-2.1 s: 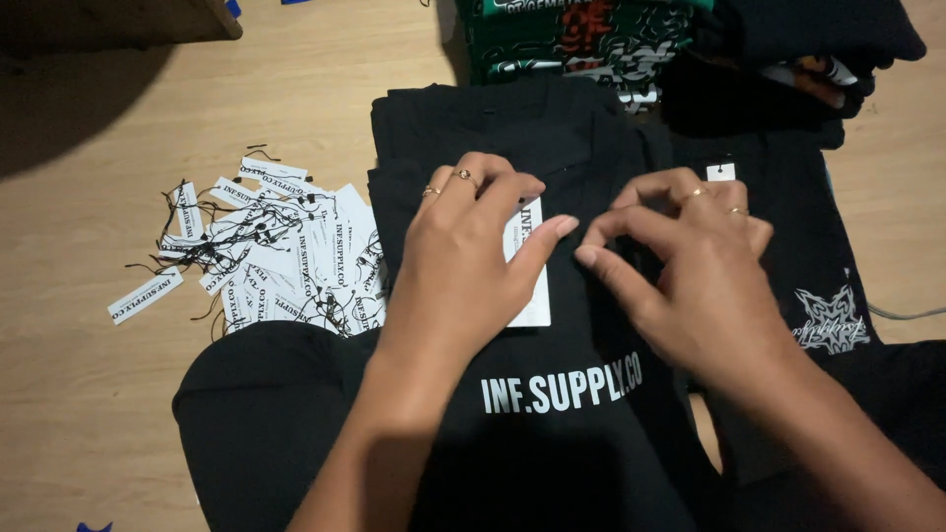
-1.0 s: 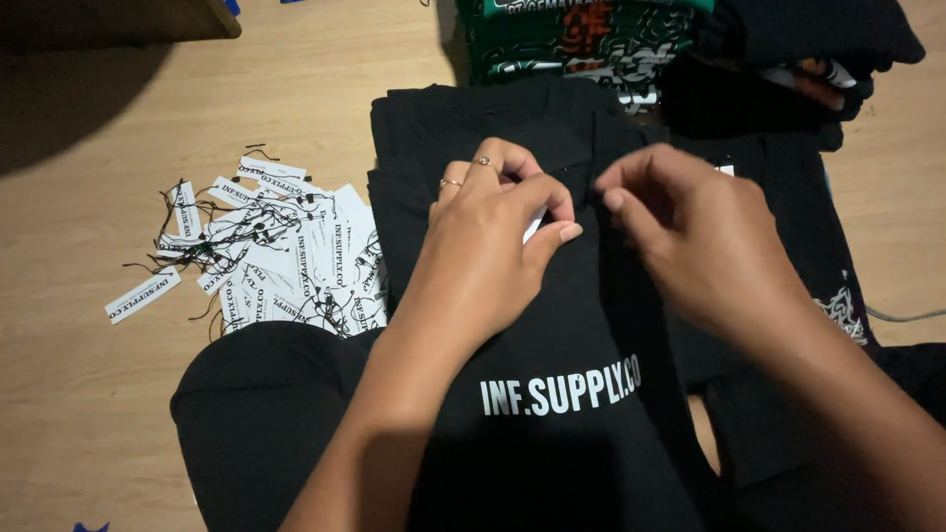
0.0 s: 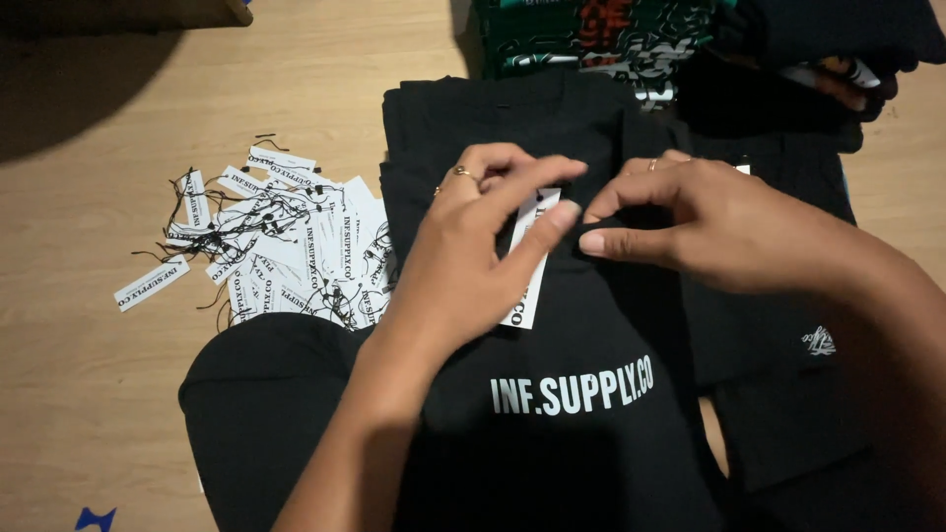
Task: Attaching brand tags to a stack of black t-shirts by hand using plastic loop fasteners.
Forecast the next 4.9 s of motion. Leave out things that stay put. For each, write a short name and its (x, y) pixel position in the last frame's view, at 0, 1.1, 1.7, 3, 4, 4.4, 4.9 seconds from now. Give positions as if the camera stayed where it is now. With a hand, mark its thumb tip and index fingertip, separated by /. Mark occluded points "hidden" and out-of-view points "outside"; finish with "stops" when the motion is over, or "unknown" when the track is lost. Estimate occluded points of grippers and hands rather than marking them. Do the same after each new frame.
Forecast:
white brand hang tag: (528, 260) (527, 241) (526, 240) (552, 262) (552, 260) (548, 254) (548, 250)
left hand: (565, 212)/(578, 171) (596, 254)/(577, 233) (589, 246)/(574, 233) (550, 219)/(566, 189) (546, 217)/(561, 184) (543, 213)/(555, 180) (542, 213)/(552, 176)
right hand: (591, 247)/(586, 244) (576, 204)/(583, 173) (601, 219)/(571, 219) (580, 263)/(591, 237) (572, 260)/(584, 259) (576, 248)/(598, 280) (577, 260)/(594, 228)

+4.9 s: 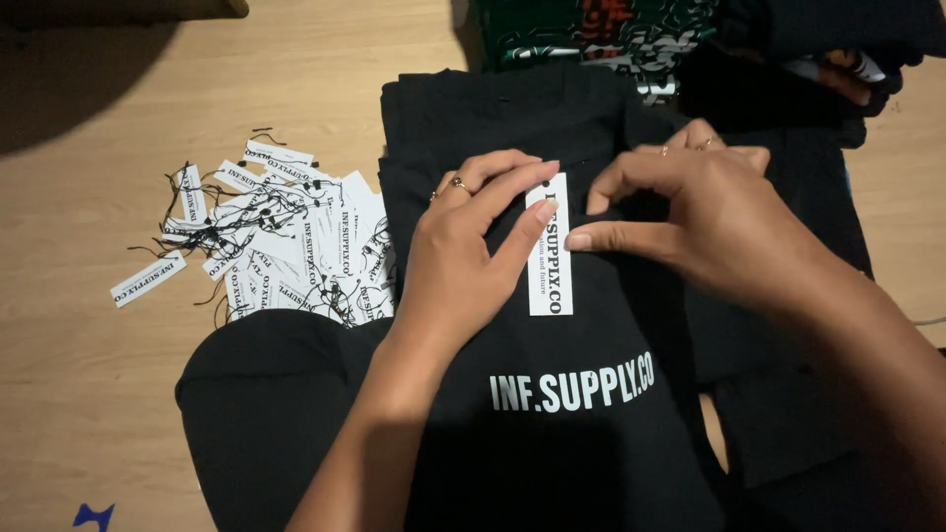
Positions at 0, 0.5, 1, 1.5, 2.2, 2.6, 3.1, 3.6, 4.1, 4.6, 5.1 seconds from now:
white brand hang tag: (550, 245) (543, 243) (543, 243) (543, 243) (540, 241) (537, 240) (519, 223) (544, 241) (562, 235) (567, 234) (569, 242)
left hand: (544, 207)/(555, 169) (504, 175)/(515, 138) (482, 176)/(469, 118) (404, 201)/(384, 166) (491, 240)/(531, 180) (569, 315)/(533, 183) (545, 263)/(537, 178) (507, 218)/(541, 180) (540, 228)/(540, 181) (555, 227)/(546, 167) (552, 226)/(563, 175)
right hand: (580, 255)/(597, 223) (675, 151)/(680, 123) (616, 168)/(608, 106) (679, 192)/(681, 135) (614, 222)/(604, 182) (613, 222)/(598, 184) (592, 248)/(569, 199) (573, 223)/(574, 210) (577, 229)/(585, 188) (577, 225)/(587, 204) (584, 228)/(608, 174)

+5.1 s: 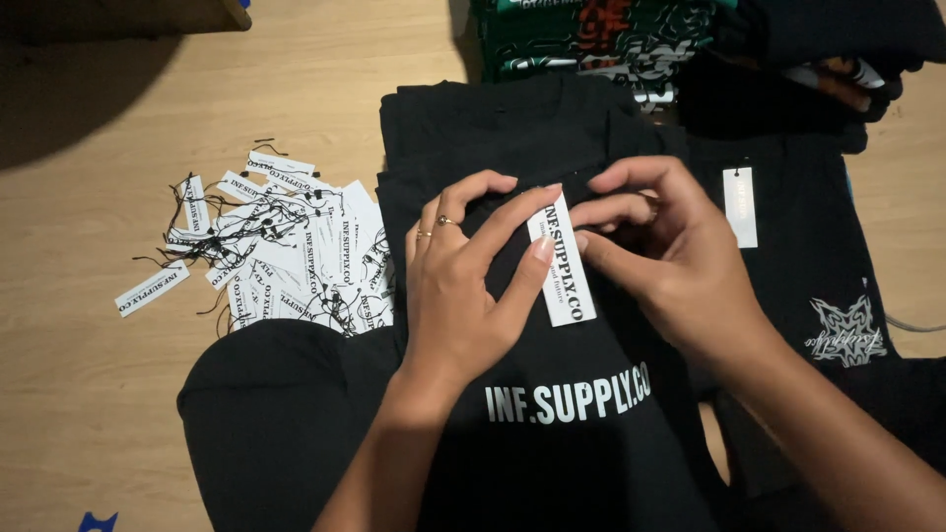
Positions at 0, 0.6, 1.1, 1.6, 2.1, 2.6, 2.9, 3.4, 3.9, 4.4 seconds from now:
white brand hang tag: (560, 257) (540, 254) stops
left hand: (543, 242)/(553, 191) (534, 244)/(512, 158) (473, 202)/(453, 142) (409, 212)/(404, 162) (493, 182)/(506, 148) (512, 187)/(523, 160) (518, 192)/(526, 172) (487, 189)/(500, 153) (451, 187)/(472, 154) (460, 183)/(468, 150)
right hand: (575, 243)/(599, 190) (631, 191)/(648, 169) (602, 193)/(598, 134) (676, 225)/(651, 174) (585, 195)/(560, 157) (571, 208)/(552, 170) (576, 206)/(555, 177) (580, 203)/(559, 185) (621, 219)/(580, 177) (610, 203)/(582, 175)

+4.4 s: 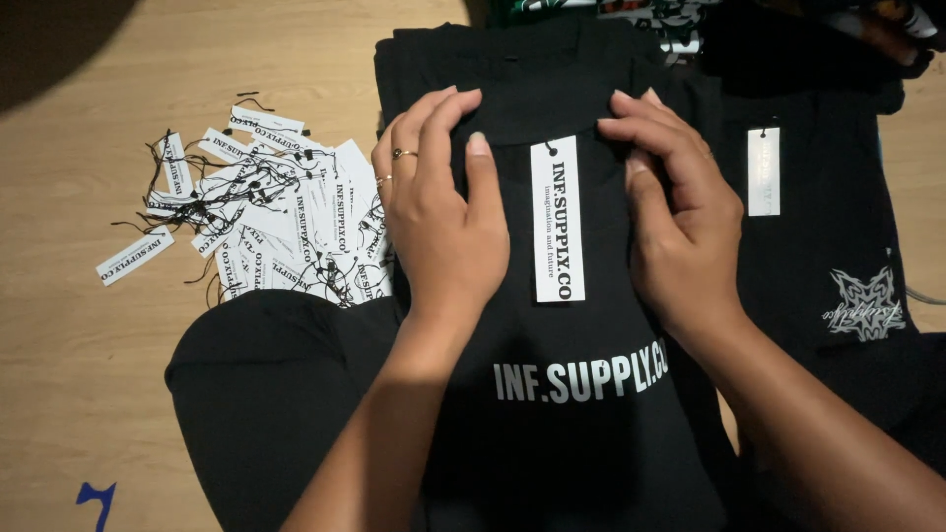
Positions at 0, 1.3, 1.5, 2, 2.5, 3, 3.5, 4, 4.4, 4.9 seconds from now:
left hand: (467, 138)/(476, 99) (404, 151)/(427, 115) (429, 135)/(430, 117) (398, 159)/(381, 111) (401, 153)/(376, 115) (393, 156)/(380, 156) (392, 200)/(364, 181) (463, 218)/(404, 156) (413, 221)/(361, 186) (384, 129)/(365, 137)
right hand: (638, 162)/(607, 129) (653, 165)/(609, 129) (621, 163)/(609, 126) (667, 188)/(630, 116) (680, 134)/(729, 76) (704, 126)/(723, 126) (703, 181)/(722, 146) (667, 218)/(654, 148) (689, 212)/(717, 181) (693, 125)/(735, 116)

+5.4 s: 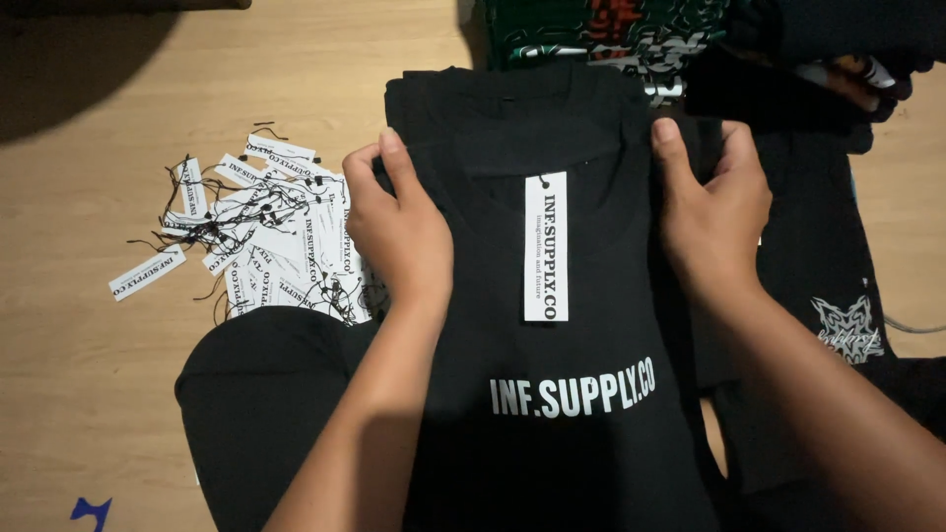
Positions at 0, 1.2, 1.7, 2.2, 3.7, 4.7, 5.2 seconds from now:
white brand hang tag: (547, 247) (546, 248) (542, 245) (544, 244) (772, 199) (763, 200) (761, 205)
black INF.SUPPLY.CO t-shirt: (560, 350) (561, 351) (559, 347) (562, 348) (778, 279) (777, 263) (777, 264)
left hand: (384, 143)/(393, 156) (410, 211)/(359, 185) (418, 263)/(380, 231) (475, 226)/(370, 202) (698, 231)/(700, 175) (701, 258)/(693, 196) (772, 292)/(724, 237)
right hand: (665, 124)/(686, 145) (669, 206)/(678, 250) (665, 264)/(687, 263) (632, 226)/(707, 222) (893, 235)/(894, 262) (867, 224)/(883, 242) (769, 265)/(796, 231)

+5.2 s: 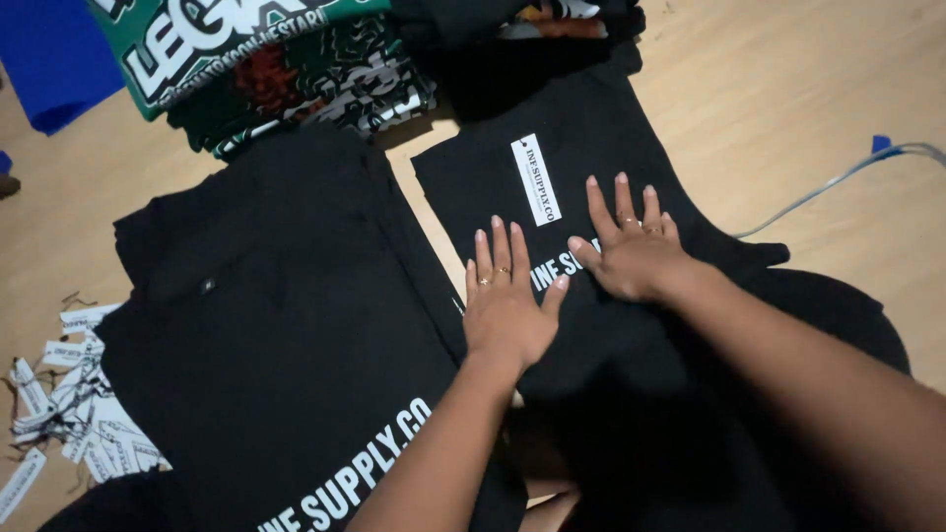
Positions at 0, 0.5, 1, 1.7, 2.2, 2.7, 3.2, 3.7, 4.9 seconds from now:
black INF.SUPPLY.CO t-shirt: (281, 406) (281, 406) (341, 446) (301, 501) (303, 498) (311, 502) (311, 502) (334, 469) (303, 484)
left hand: (565, 275)/(515, 231) (454, 310)/(411, 237) (224, 304)/(233, 280) (154, 376)/(147, 317) (194, 413)/(176, 368) (194, 420)/(183, 378) (196, 428)/(176, 360) (214, 427)/(184, 393) (222, 426)/(236, 420)
right hand: (571, 239)/(593, 188) (486, 252)/(493, 213) (178, 319)/(205, 267) (201, 338)/(205, 286) (224, 395)/(186, 363) (231, 402)/(197, 369) (253, 384)/(200, 338) (238, 328)/(249, 316) (211, 316)/(236, 316)

